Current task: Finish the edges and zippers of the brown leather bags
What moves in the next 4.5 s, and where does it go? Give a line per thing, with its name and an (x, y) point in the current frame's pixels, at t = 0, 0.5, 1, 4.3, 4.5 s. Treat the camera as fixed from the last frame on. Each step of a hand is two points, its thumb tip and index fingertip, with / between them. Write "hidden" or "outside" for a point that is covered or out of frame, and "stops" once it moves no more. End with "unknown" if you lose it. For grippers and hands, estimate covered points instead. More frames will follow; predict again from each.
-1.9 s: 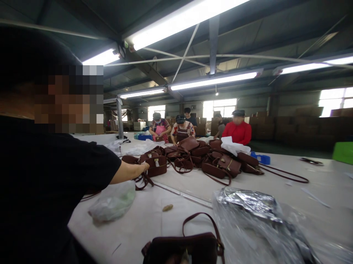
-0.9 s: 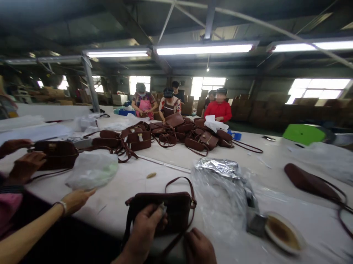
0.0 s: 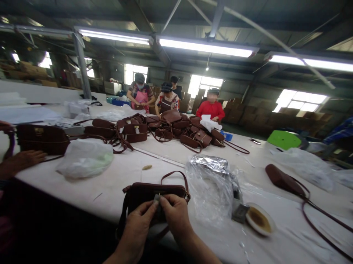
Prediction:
right hand: (161, 197)/(157, 202) (161, 197)/(159, 204) (163, 198)/(160, 204) (251, 213)/(248, 216) (245, 216)/(243, 221)

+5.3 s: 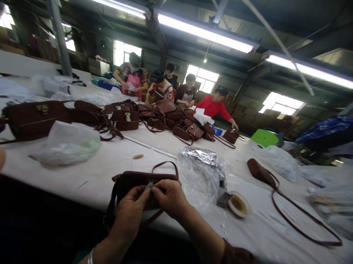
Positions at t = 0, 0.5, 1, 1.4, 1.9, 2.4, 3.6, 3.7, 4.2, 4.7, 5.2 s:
white paper-wrapped charm: (149, 186) (150, 187) (150, 185) (150, 185) (150, 189) (151, 191) (152, 193) (152, 191) (152, 193) (153, 190) (156, 188)
left hand: (152, 189)/(150, 188) (153, 188)/(150, 187) (153, 187)/(151, 187) (153, 187)/(151, 187) (151, 192)/(150, 188) (153, 193)/(150, 189) (149, 188)/(150, 187) (149, 189)/(150, 189) (148, 191)/(147, 193) (153, 196)/(158, 192) (158, 208)/(158, 188)

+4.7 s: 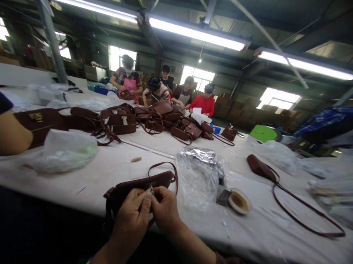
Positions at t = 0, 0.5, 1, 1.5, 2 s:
left hand: (149, 197)/(154, 194) (154, 209)/(154, 189) (151, 194)/(149, 195) (150, 193)/(150, 192) (105, 214)/(101, 212)
right hand: (149, 195)/(148, 196) (150, 194)/(148, 192) (152, 188)/(151, 192) (154, 186)/(152, 191) (167, 195)/(163, 193)

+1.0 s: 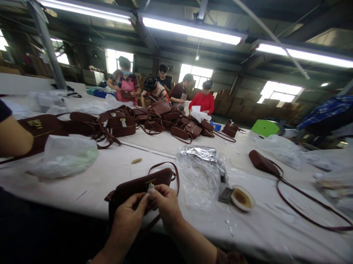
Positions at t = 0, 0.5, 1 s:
left hand: (150, 195)/(149, 196) (149, 195)/(149, 193) (105, 217)/(101, 215)
right hand: (150, 190)/(150, 193) (152, 187)/(151, 192) (167, 196)/(163, 193)

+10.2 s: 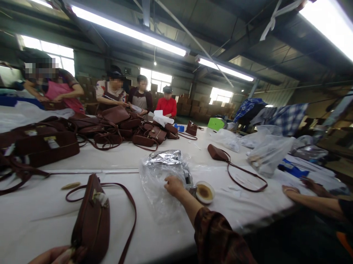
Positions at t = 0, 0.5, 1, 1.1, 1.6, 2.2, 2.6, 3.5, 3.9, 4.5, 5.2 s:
brown leather crossbody bag: hidden hidden hidden (88, 231) (81, 232) (75, 232) (71, 233) (67, 235) (59, 242) (54, 247) (63, 241)
small white wrapping paper: hidden hidden (150, 208) (133, 228) outside outside outside outside outside outside outside
right hand: (167, 185)/(165, 182) (168, 188)/(165, 187) (150, 205)/(150, 208) (133, 229)/(136, 228) outside outside outside outside unknown

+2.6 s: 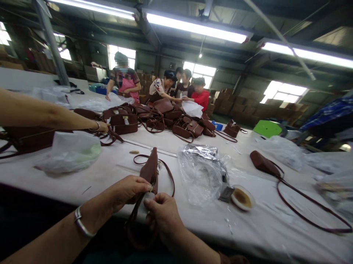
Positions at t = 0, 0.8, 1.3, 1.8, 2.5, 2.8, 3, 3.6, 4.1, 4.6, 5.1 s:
brown leather crossbody bag: (149, 176) (145, 177) (141, 179) (139, 180) (145, 178) (146, 178) (147, 177) (149, 178) (149, 179) (148, 177) (146, 178)
small white wrapping paper: (148, 199) (146, 201) (142, 201) (143, 199) (148, 196) (149, 194) (149, 194) (148, 193) (149, 191) (148, 188) (146, 189)
left hand: (153, 188)/(148, 193) (147, 195)/(143, 202) (141, 196)/(139, 200) (145, 193)/(142, 196) (150, 190)/(149, 192) (148, 187)/(149, 189) (150, 188)/(148, 194) (153, 187)/(149, 194) (153, 186)/(150, 190) (151, 187)/(150, 189) (148, 191)/(149, 190)

